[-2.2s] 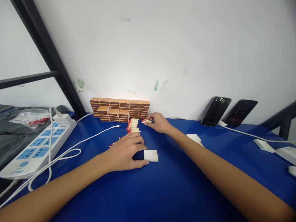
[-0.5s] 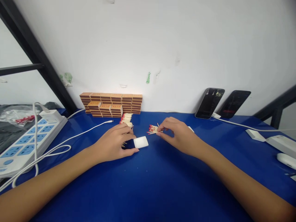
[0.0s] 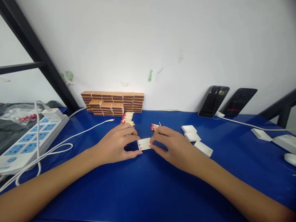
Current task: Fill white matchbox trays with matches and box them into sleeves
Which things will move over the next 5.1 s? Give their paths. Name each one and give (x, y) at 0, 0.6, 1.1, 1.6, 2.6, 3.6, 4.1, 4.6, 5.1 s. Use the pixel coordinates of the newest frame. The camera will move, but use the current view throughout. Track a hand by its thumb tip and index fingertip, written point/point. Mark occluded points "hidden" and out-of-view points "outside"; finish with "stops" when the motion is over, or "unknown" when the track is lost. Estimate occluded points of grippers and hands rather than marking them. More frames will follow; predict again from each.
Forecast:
right hand: (153, 143)/(150, 145) (162, 132)/(164, 133) (159, 136)/(161, 139) (161, 132)/(161, 133) (158, 131)/(158, 133) (158, 131)/(159, 132) (161, 129)/(161, 129) (161, 129)/(162, 131) (151, 143)/(151, 145)

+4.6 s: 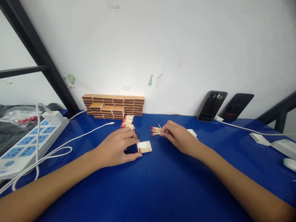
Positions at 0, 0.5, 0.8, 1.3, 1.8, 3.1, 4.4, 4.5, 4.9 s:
red-tipped match: hidden hidden hidden hidden hidden hidden (153, 140) (153, 140) (148, 145)
right hand: (162, 132)/(162, 135) (152, 147)/(151, 149) (149, 149)/(148, 147) (158, 137)/(158, 137) (159, 136)/(160, 139) (150, 148)/(149, 149) (157, 139)/(158, 142) (158, 139)/(157, 140) (154, 143)/(154, 145)

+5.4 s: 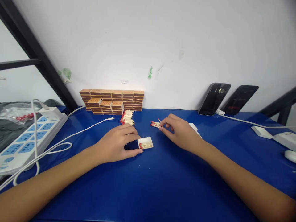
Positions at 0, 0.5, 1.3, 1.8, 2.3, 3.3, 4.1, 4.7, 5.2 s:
right hand: (161, 128)/(161, 129) (162, 127)/(164, 129) (157, 135)/(153, 134) (159, 134)/(158, 137) (160, 127)/(160, 130) (160, 128)/(156, 127) (160, 128)/(160, 129) (156, 131)/(156, 134) (160, 130)/(161, 133)

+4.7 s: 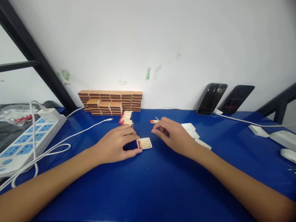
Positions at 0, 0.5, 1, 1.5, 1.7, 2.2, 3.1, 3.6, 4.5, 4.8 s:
red-tipped match: hidden (158, 131) (155, 126) (155, 126) (156, 128) (147, 139) hidden hidden hidden hidden
red-tipped match: hidden hidden hidden hidden hidden hidden (157, 152) (160, 158) hidden hidden
right hand: (154, 131)/(155, 133) (158, 130)/(160, 132) (158, 127)/(152, 123) (158, 126)/(154, 125) (157, 127)/(156, 128) (151, 137)/(150, 139) (152, 137)/(150, 139) (161, 153)/(165, 155) (160, 126)/(157, 124) (161, 126)/(161, 128)

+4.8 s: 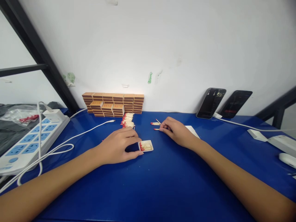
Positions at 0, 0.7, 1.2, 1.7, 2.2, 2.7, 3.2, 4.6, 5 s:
red-tipped match: hidden hidden hidden hidden (157, 127) (157, 127) hidden (155, 131) (147, 144)
right hand: (162, 128)/(161, 130) (157, 131)/(154, 130) (160, 127)/(157, 125) (161, 128)/(161, 130) (149, 145)/(148, 145) (150, 145)/(150, 145) (157, 129)/(156, 131) (158, 129)/(159, 132) (149, 145)/(149, 147)

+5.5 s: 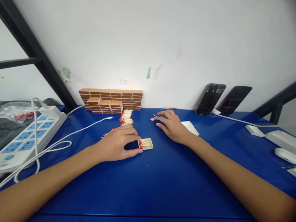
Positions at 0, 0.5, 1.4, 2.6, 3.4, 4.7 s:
red-tipped match: hidden (158, 127) (151, 134) hidden hidden hidden
red-tipped match: hidden (153, 119) (153, 119) (153, 119) (153, 119) (150, 136)
right hand: (158, 123)/(152, 119) (158, 126)/(161, 128) (154, 133)/(155, 137) (157, 131)/(158, 133) (158, 125)/(161, 127) (152, 138)/(153, 137)

